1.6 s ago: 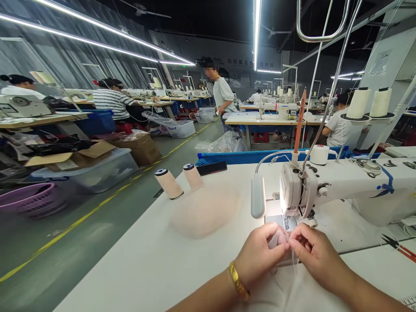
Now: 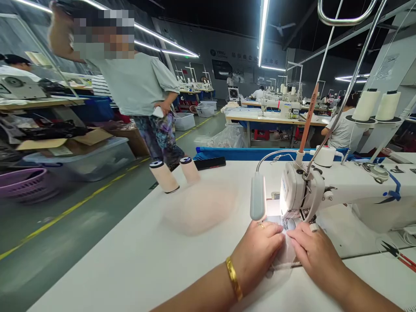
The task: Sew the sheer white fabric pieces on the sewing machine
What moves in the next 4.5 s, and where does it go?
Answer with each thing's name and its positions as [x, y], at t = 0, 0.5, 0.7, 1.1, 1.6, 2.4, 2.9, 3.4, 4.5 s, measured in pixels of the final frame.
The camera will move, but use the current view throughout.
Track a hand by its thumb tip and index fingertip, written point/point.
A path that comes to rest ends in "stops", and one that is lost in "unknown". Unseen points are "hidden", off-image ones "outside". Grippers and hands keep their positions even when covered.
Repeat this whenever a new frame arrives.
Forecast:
sheer white fabric piece: [285, 251] [285, 252] [287, 247] [287, 244] [286, 243] [287, 243] [287, 242] [284, 236] [289, 238]
left hand: [279, 239]/[285, 246] [280, 236]/[285, 245] [288, 264]/[281, 255] [271, 246]/[280, 248] [282, 241]/[284, 251] [280, 247]/[285, 251] [279, 241]/[282, 248] [278, 231]/[280, 241] [277, 249]/[280, 248]
right hand: [296, 238]/[286, 241] [297, 236]/[288, 238] [301, 245]/[288, 245] [294, 238]/[291, 247] [295, 242]/[295, 253] [303, 247]/[294, 257] [304, 244]/[294, 252] [304, 240]/[288, 239] [307, 246]/[300, 254]

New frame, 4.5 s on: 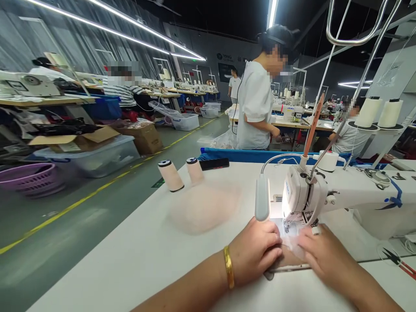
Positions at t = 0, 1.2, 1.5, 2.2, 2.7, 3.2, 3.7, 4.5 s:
sheer white fabric piece: [290, 241] [289, 245] [289, 243] [287, 235] [280, 236] [277, 252] outside [173, 226]
left hand: [278, 251]/[281, 251] [283, 251]/[288, 258] [282, 247]/[288, 253] [280, 235]/[284, 244] [283, 203]/[279, 203] [260, 200]/[255, 202] outside [175, 188]/[186, 192]
right hand: [308, 249]/[301, 257] [302, 252]/[293, 263] [303, 251]/[289, 255] [306, 246]/[292, 245] [303, 242]/[287, 236] [295, 254]/[278, 253] outside/[209, 259] [173, 230]/[194, 220]

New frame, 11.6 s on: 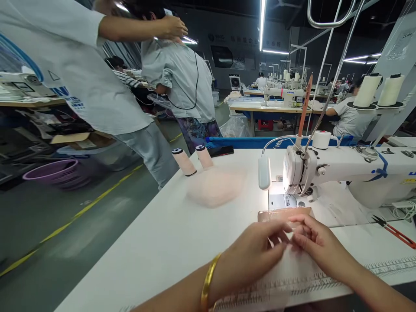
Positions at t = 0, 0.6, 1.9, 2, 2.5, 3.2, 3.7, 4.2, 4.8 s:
sheer white fabric piece: [291, 256] [290, 242] stops
left hand: [285, 243]/[293, 238] [293, 222]/[284, 225] [289, 216]/[284, 231] [290, 216]/[285, 231] [289, 217]/[288, 227] [291, 219]/[285, 216] [292, 220]/[283, 218] [292, 221]/[281, 221] [291, 218]/[285, 223]
right hand: [291, 235]/[287, 223] [306, 224]/[301, 222] [289, 215]/[289, 218] [289, 216]/[291, 220] [289, 217]/[292, 222] [290, 216]/[291, 223] [289, 217]/[291, 223] [290, 217]/[292, 224] [291, 214]/[294, 222]

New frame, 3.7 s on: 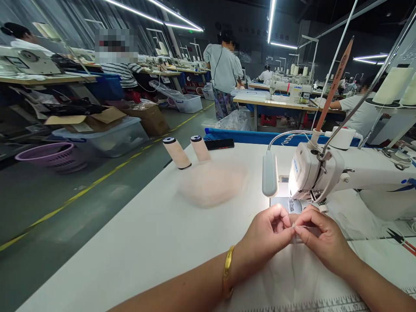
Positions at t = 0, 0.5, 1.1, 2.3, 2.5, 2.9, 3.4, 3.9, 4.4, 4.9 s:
sheer white fabric piece: [294, 257] [294, 259] [296, 257] [296, 249] [297, 247] [298, 243] [293, 233] [299, 216] [300, 215] [300, 230]
left hand: [299, 232]/[288, 229] [300, 233]/[286, 232] [298, 230]/[290, 234] [290, 229]/[291, 231] [291, 232]/[293, 226] [291, 232]/[292, 225] [280, 248]/[282, 246] [285, 221]/[287, 225] [295, 224]/[287, 231] [293, 239]/[293, 248]
right hand: [296, 228]/[297, 235] [296, 227]/[298, 236] [298, 224]/[301, 233] [305, 220]/[293, 220] [305, 217]/[294, 215] [305, 216]/[295, 213] [302, 250]/[299, 246] [307, 211]/[304, 224] [309, 211]/[305, 225] [301, 249]/[308, 256]

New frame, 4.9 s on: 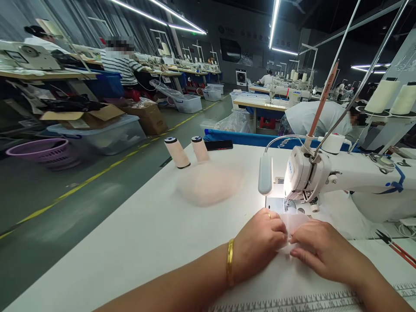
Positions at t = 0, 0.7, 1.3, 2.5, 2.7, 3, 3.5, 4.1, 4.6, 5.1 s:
sheer white fabric piece: [292, 230] [289, 225] [293, 211] [288, 218] [289, 220] [289, 221] [288, 220] [287, 214] [283, 211] [287, 236]
left hand: [286, 238]/[286, 246] [280, 227]/[285, 233] [279, 212]/[284, 221] [282, 218]/[286, 226] [278, 222]/[284, 229] [276, 224]/[283, 231] [275, 225]/[284, 230] [278, 212]/[281, 220] [284, 225]/[274, 218] [279, 223]/[275, 234]
right hand: [293, 247]/[299, 254] [295, 237]/[297, 240] [301, 212]/[293, 217] [298, 225]/[289, 227] [301, 226]/[293, 232] [302, 226]/[293, 232] [302, 225]/[288, 228] [301, 219]/[289, 216] [300, 222]/[287, 214] [301, 229]/[292, 237]

